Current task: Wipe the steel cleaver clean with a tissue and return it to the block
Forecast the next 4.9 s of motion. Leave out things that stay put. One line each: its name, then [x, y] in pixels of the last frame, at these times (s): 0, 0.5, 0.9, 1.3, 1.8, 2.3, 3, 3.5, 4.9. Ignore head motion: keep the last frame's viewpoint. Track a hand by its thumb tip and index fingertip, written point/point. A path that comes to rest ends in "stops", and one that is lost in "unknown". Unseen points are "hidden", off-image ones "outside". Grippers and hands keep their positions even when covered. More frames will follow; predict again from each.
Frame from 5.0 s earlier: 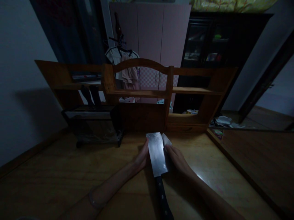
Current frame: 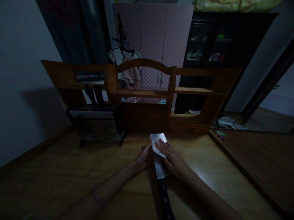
steel cleaver with black handle: [160, 169] [161, 167] [159, 164] [157, 165] [159, 165] [158, 167] [159, 165] hidden [157, 163]
white tissue: [159, 149] [168, 141] [152, 154] [156, 150] [167, 143] [155, 152] [164, 144] [150, 158] [160, 154]
right hand: [163, 157]/[156, 143] [168, 149]/[166, 137] [157, 166]/[150, 150] [158, 161]/[152, 147] [168, 151]/[165, 140] [157, 162]/[151, 148] [166, 152]/[163, 141] [156, 169]/[147, 156] [164, 160]/[155, 152]

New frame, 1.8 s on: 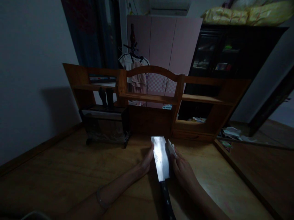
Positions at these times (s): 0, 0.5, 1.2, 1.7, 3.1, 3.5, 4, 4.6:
steel cleaver with black handle: [162, 171] [161, 174] [162, 172] hidden [160, 169] [160, 167] stops
white tissue: [172, 149] [159, 158] [168, 150] [154, 163] [164, 160] [167, 154] [161, 164] [169, 152]
right hand: [172, 158]/[169, 146] [161, 168]/[156, 153] [170, 159]/[167, 147] [160, 175]/[152, 160] [168, 167]/[159, 157] [170, 162]/[163, 150] [166, 169]/[158, 159] [171, 159]/[165, 149]

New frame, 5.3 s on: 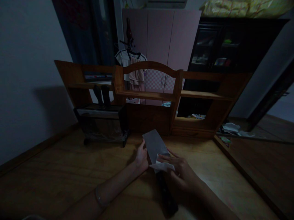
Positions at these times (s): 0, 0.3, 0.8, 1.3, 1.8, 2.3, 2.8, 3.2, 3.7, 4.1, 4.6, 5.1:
steel cleaver with black handle: [159, 161] [159, 163] [160, 162] [159, 162] [159, 163] [161, 163] [160, 163] [159, 163] [159, 163] [160, 164] [160, 166] [163, 169]
white tissue: [161, 165] [169, 158] [158, 164] [163, 165] [169, 164] [172, 151] [156, 159] [158, 160] [164, 151] [159, 155] [163, 152] [171, 146]
left hand: [147, 139]/[158, 143] [146, 139]/[160, 143] [148, 140]/[160, 144] [147, 139]/[159, 142] [146, 140]/[159, 144] [147, 140]/[161, 143] [147, 140]/[161, 144] [146, 140]/[159, 144] [147, 140]/[159, 143] [148, 140]/[160, 146] [151, 140]/[164, 145] [156, 142]/[168, 146]
right hand: [168, 172]/[157, 163] [174, 165]/[164, 157] [166, 173]/[155, 160] [170, 171]/[159, 166] [177, 173]/[165, 163] [176, 159]/[169, 144] [162, 176]/[151, 163] [165, 174]/[153, 163] [169, 162]/[163, 147] [164, 167]/[157, 152] [166, 162]/[160, 149] [172, 154]/[168, 143]

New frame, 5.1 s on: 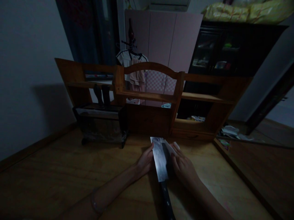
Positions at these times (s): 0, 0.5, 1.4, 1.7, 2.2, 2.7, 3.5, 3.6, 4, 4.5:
steel cleaver with black handle: [162, 172] [161, 173] [162, 175] [163, 176] [165, 178] [163, 178] [167, 181] [167, 182] [167, 185] [169, 186]
white tissue: [171, 149] [162, 153] [160, 154] [162, 151] [170, 148] [160, 154] [173, 144] [170, 144] [161, 151] [167, 148]
left hand: [155, 143]/[168, 148] [154, 144]/[167, 149] [155, 145]/[168, 150] [156, 145]/[168, 149] [158, 145]/[171, 152] [157, 146]/[169, 151] [158, 147]/[172, 159] unknown
right hand: [172, 157]/[168, 146] [165, 165]/[160, 151] [163, 167]/[157, 152] [166, 163]/[159, 149] [172, 158]/[167, 145] [162, 166]/[156, 150] [174, 155]/[172, 141] [172, 156]/[170, 141] [164, 165]/[160, 148] [168, 158]/[166, 144]

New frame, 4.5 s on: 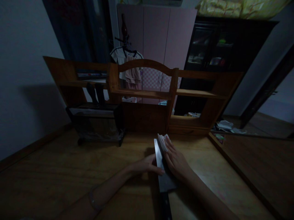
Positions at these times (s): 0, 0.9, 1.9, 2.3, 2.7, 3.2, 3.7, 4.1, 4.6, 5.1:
steel cleaver with black handle: [165, 178] [164, 173] [162, 163] [162, 162] [161, 162] [164, 165] [162, 166] stops
white tissue: [163, 144] [168, 141] [168, 148] [170, 150] [172, 155] [177, 139] [154, 148] [155, 148] [156, 148] [162, 145]
left hand: [165, 175]/[169, 161] [162, 170]/[164, 158] [158, 148]/[161, 147] [157, 147]/[158, 146] [156, 147]/[158, 147] [158, 149]/[162, 148] [147, 138]/[161, 142] [147, 139]/[161, 142] [148, 139]/[162, 143] [150, 139]/[165, 145]
right hand: [165, 153]/[162, 139] [170, 149]/[166, 137] [172, 151]/[171, 159] [174, 150]/[172, 156] [174, 149]/[172, 157] [182, 145]/[176, 141] [159, 160]/[152, 149] [160, 158]/[155, 146] [160, 159]/[155, 146] [164, 154]/[161, 142]

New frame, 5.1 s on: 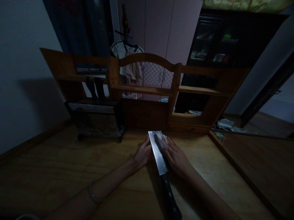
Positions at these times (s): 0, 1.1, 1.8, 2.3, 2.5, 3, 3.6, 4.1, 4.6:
steel cleaver with black handle: [162, 165] [160, 165] [161, 161] [160, 160] [159, 161] [160, 160] [160, 159] [159, 159] [156, 158]
white tissue: [162, 142] [154, 147] [164, 140] [152, 152] [156, 146] [165, 140] [169, 145] [170, 149] [169, 151]
left hand: [150, 136]/[165, 143] [149, 137]/[161, 141] [150, 136]/[163, 139] [147, 135]/[158, 142] [147, 135]/[159, 140] [147, 135]/[161, 138] [148, 136]/[160, 140] [147, 135]/[159, 138] [148, 136]/[157, 138]
right hand: [164, 151]/[162, 139] [158, 160]/[152, 146] [167, 150]/[162, 139] [159, 163]/[150, 150] [162, 156]/[155, 145] [167, 149]/[163, 143] [170, 148]/[171, 159] [169, 152]/[172, 160] [168, 155]/[170, 160]

